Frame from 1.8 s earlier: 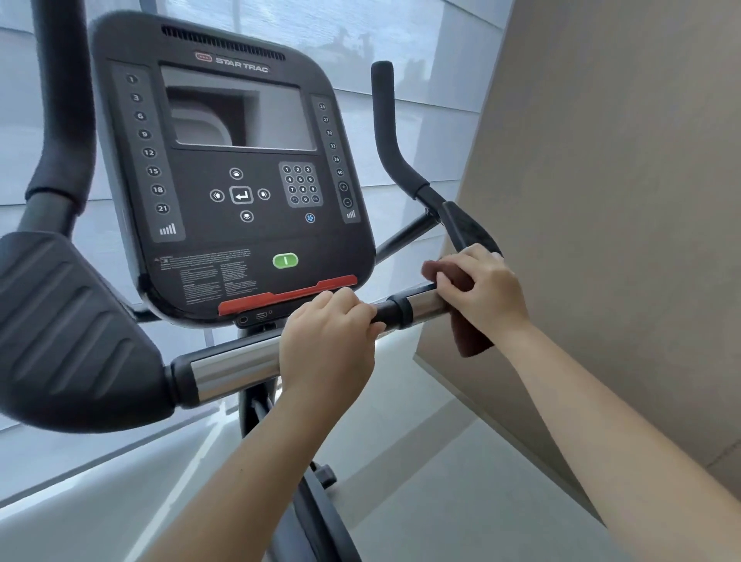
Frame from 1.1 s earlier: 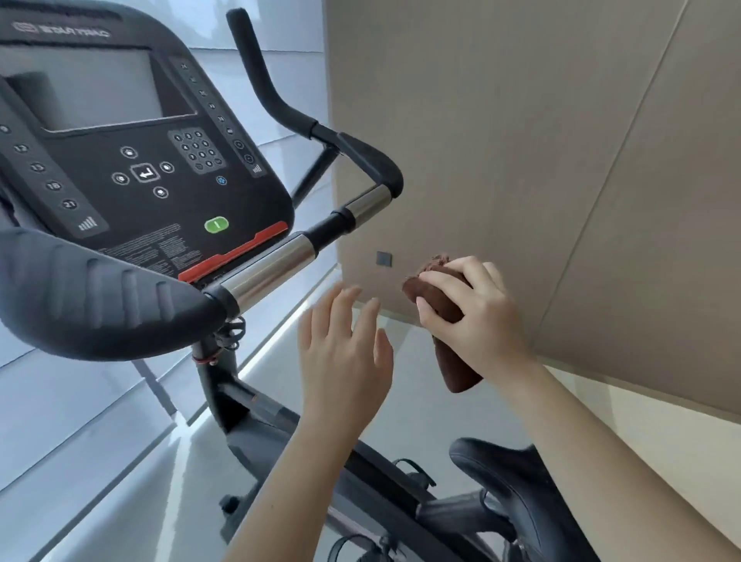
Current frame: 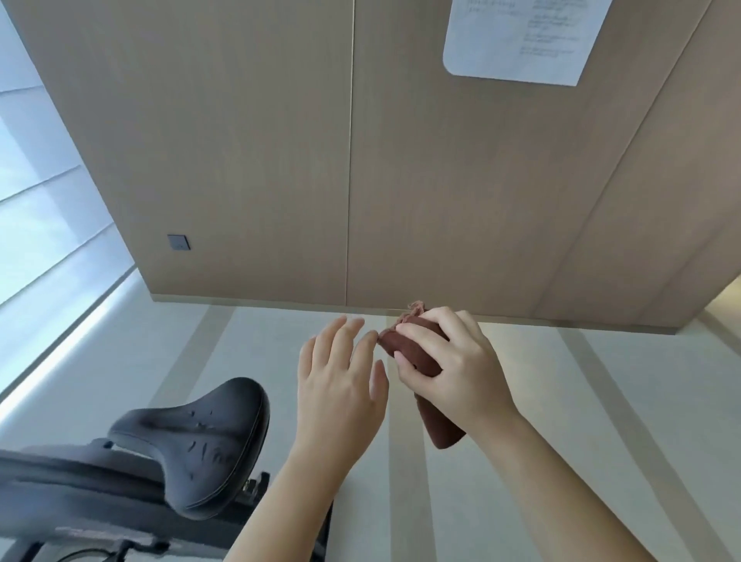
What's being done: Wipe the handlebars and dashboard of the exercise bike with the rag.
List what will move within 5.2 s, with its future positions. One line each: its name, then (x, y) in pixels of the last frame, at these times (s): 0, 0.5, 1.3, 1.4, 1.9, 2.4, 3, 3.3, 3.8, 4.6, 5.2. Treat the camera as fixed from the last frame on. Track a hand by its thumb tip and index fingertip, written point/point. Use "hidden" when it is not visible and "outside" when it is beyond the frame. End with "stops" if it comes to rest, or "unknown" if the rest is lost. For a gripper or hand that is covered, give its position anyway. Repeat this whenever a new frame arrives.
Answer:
brown cleaning rag: (426, 367) (414, 250) (308, 154) (295, 144) (205, 135) (14, 105) outside outside outside outside outside
left hand: (372, 357)/(369, 338) (362, 268)/(357, 249) (265, 177)/(258, 163) (251, 168)/(243, 155) (145, 131)/(124, 127) outside outside outside outside outside outside
right hand: (401, 343)/(400, 323) (397, 236)/(395, 227) (294, 146)/(288, 142) (281, 135)/(275, 132) (189, 127)/(178, 124) outside outside outside outside outside outside

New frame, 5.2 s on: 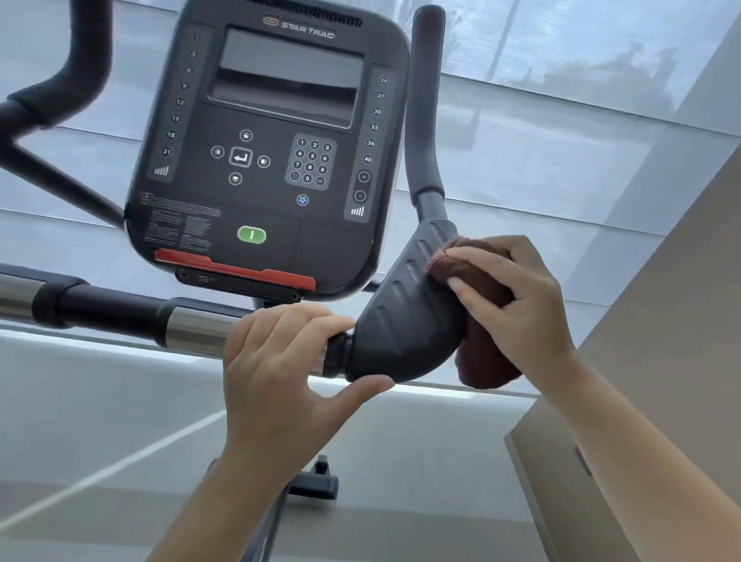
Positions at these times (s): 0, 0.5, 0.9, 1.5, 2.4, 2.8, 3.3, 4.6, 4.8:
brown cleaning rag: (483, 304) (483, 282) (484, 317) (445, 294) (469, 232) (446, 113) (441, 89) (437, 136) (436, 82)
left hand: (391, 365)/(345, 330) (394, 366)/(341, 332) (394, 368)/(341, 332) (393, 368)/(341, 333) (459, 285)/(454, 221) (477, 291)/(473, 215) (466, 284)/(470, 207) (454, 263)/(479, 202) (442, 264)/(471, 204)
right hand: (450, 275)/(444, 245) (445, 253)/(437, 226) (440, 295)/(430, 264) (383, 243)/(370, 223) (441, 203)/(436, 171) (437, 82)/(440, 52) (436, 55)/(441, 26) (416, 118)/(415, 93) (414, 75)/(412, 51)

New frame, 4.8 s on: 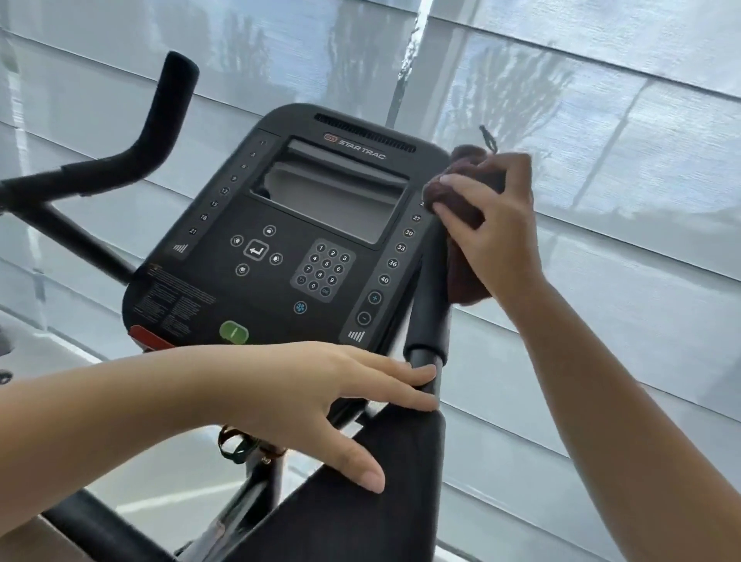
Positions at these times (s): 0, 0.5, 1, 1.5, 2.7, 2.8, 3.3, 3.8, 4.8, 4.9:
brown cleaning rag: (463, 222) (458, 223) (453, 216) (451, 332) (455, 348) (456, 305) (468, 246) (469, 228) (474, 530) outside
left hand: (390, 491)/(460, 400) (356, 477)/(438, 395) (365, 471)/(434, 389) (367, 471)/(431, 391) (390, 456)/(421, 331) (393, 446)/(422, 331) (424, 435)/(430, 337) (421, 431)/(431, 337) outside/(396, 461) outside/(364, 534)
right hand: (438, 211)/(440, 187) (434, 211)/(438, 188) (427, 201)/(431, 178) (401, 310)/(387, 293) (448, 305)/(455, 276) (453, 265)/(461, 241) (471, 210)/(479, 186) (476, 190)/(484, 166) (428, 448)/(429, 405) (413, 509)/(416, 459)

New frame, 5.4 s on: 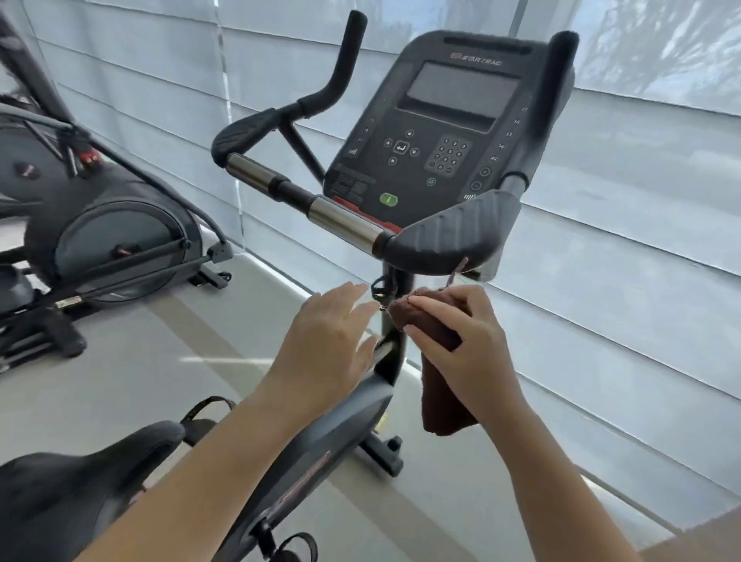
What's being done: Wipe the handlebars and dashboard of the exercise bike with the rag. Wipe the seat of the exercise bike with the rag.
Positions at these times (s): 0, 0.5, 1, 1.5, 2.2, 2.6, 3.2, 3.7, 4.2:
brown cleaning rag: (439, 357) (353, 466) outside outside (115, 473) (112, 498) (150, 466) (116, 510) outside
left hand: (368, 341)/(369, 309) (261, 477)/(260, 443) outside outside outside/(59, 468) outside/(58, 476) outside/(55, 478) outside/(52, 480) outside/(48, 483)
right hand: (408, 330)/(410, 297) (317, 441)/(314, 402) outside/(74, 545) outside (109, 444)/(123, 426) (117, 464)/(131, 441) (157, 431)/(174, 413) (125, 472)/(140, 450) (79, 543)/(78, 524)

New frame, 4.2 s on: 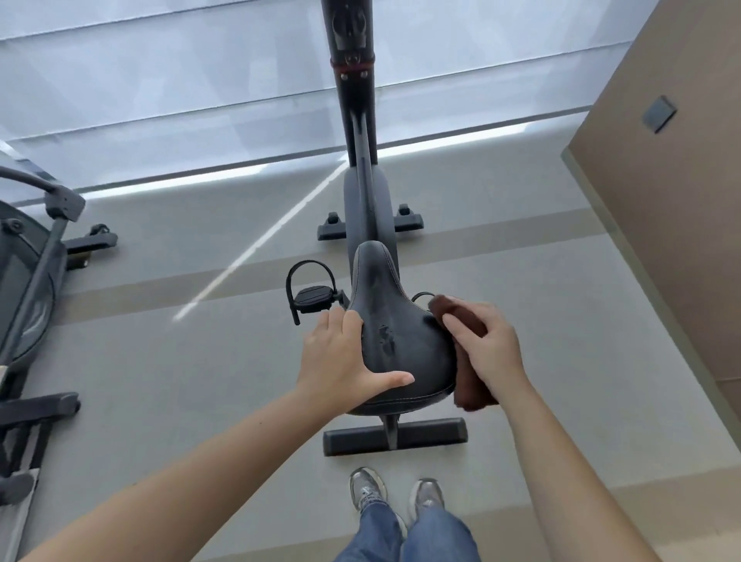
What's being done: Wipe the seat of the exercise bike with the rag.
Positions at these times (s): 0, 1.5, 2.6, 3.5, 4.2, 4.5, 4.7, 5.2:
brown cleaning rag: (465, 350) (408, 390) (423, 361) (460, 394) (426, 398) (336, 381) (365, 387) (362, 356)
left hand: (411, 377)/(357, 333) (364, 401)/(361, 327) (361, 321)/(400, 285) (364, 323)/(402, 287) (367, 323)/(403, 287) (367, 323)/(402, 289) (367, 324)/(403, 290) (369, 300)/(407, 287)
right hand: (440, 317)/(440, 300) (410, 364)/(429, 347) (430, 322)/(455, 314) (449, 351)/(458, 329) (457, 362)/(475, 357) (361, 372)/(382, 379) (392, 365)/(419, 368) (358, 316)/(383, 314)

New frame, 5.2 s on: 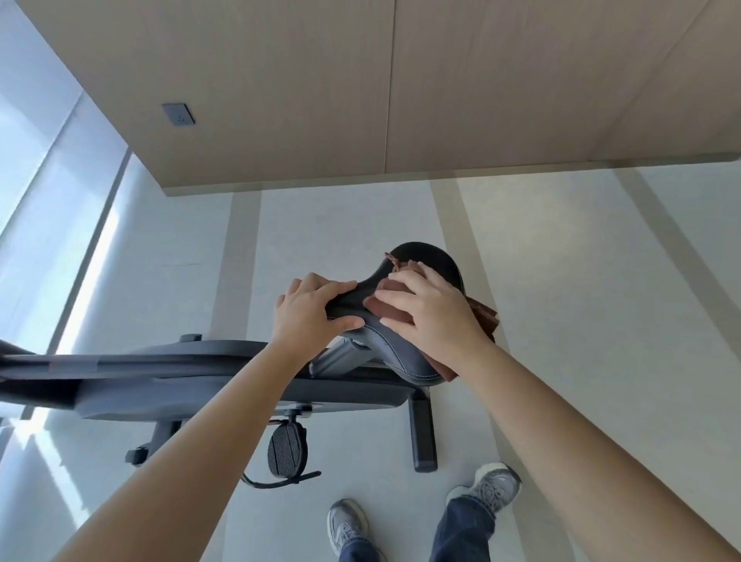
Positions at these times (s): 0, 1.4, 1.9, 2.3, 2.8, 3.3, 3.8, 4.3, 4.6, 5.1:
brown cleaning rag: (426, 316) (378, 328) (414, 339) (414, 290) (433, 307) (436, 327) (434, 320) (433, 323) (435, 329) (515, 346)
left hand: (363, 314)/(354, 278) (265, 359)/(264, 329) (280, 352)/(281, 327) (327, 323)/(318, 287) (350, 322)/(344, 288) (351, 317)/(346, 284) (350, 318)/(344, 283) (349, 317)/(345, 282) (352, 319)/(346, 280) (448, 328)/(450, 290)
right hand: (387, 316)/(384, 296) (353, 359)/(336, 339) (386, 375)/(377, 358) (373, 279)/(369, 254) (412, 279)/(407, 253) (405, 309)/(416, 275) (396, 310)/(413, 267) (400, 328)/(418, 275) (414, 337)/(413, 280) (499, 346)/(516, 288)

